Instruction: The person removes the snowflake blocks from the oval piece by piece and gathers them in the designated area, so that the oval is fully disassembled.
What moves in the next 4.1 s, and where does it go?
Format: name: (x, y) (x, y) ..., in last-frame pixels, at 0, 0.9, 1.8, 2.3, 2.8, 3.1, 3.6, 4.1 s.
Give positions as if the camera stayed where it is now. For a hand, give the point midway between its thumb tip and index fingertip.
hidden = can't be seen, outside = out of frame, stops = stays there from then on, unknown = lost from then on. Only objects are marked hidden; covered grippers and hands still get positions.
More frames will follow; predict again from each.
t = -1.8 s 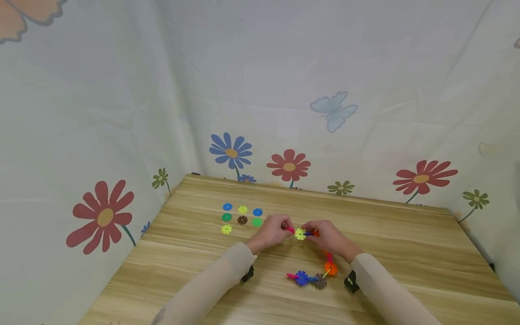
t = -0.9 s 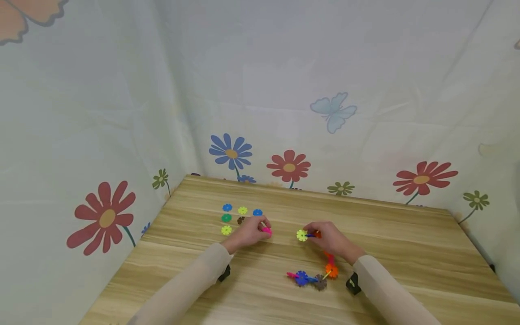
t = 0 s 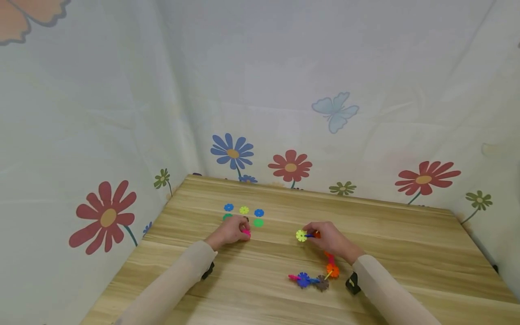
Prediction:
left hand: (245, 232) (246, 226) (271, 228) (285, 230) (291, 232) stops

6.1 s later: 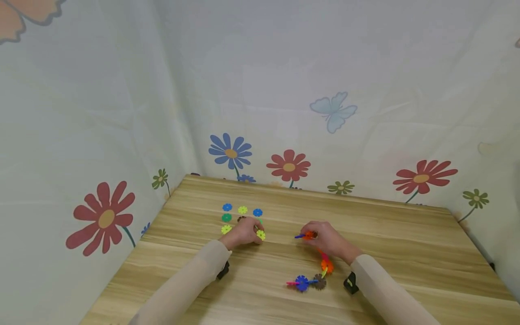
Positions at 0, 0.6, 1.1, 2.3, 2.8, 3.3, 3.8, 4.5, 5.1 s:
left hand: (258, 235) (257, 235) (257, 232) (289, 237) (290, 236) stops

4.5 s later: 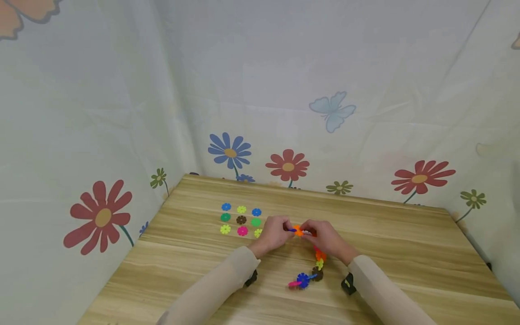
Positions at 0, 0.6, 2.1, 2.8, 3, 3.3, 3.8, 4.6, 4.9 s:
dark blue snowflake block: (291, 230) (292, 232) (272, 217) stops
left hand: (288, 231) (288, 233) (267, 216) (270, 215) (270, 215) (270, 215) (274, 221) (287, 235) (286, 237)

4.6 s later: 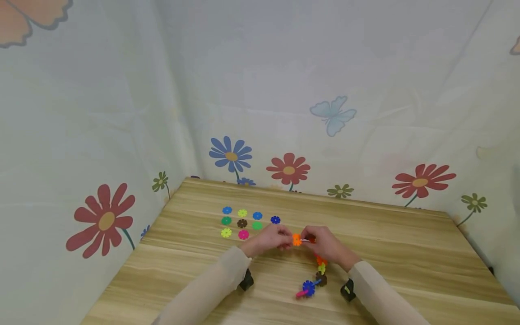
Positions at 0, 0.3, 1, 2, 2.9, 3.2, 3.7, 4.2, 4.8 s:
orange snowflake block: (297, 239) (295, 242) (292, 243) (289, 244) (278, 238) (277, 235) stops
left hand: (288, 238) (287, 241) (285, 242) (286, 241) (277, 234) stops

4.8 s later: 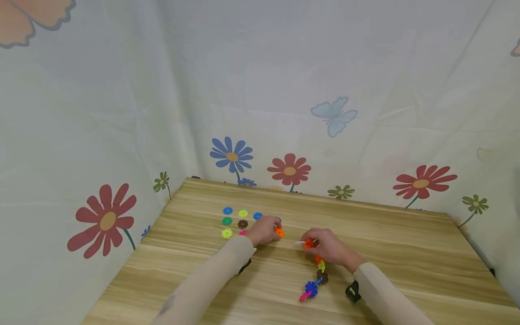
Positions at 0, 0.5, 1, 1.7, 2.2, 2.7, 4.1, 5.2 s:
white snowflake block: (300, 243) (300, 242) (299, 241) (297, 241) (296, 240) (295, 239) (294, 236) (280, 243)
left hand: (275, 232) (276, 231) (279, 232) (288, 241) (289, 240) (288, 240) (291, 236) (278, 240)

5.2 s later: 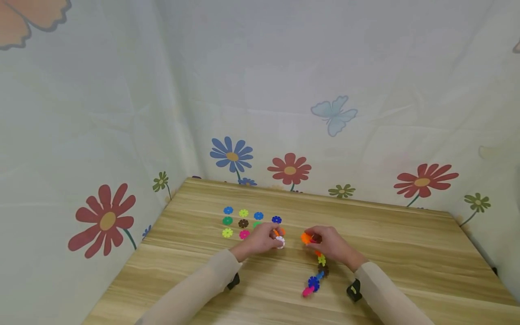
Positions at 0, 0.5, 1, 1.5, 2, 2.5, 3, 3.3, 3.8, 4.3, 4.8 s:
left hand: (278, 239) (274, 246) (275, 248) (278, 247) (279, 245) (280, 242) (288, 235) stops

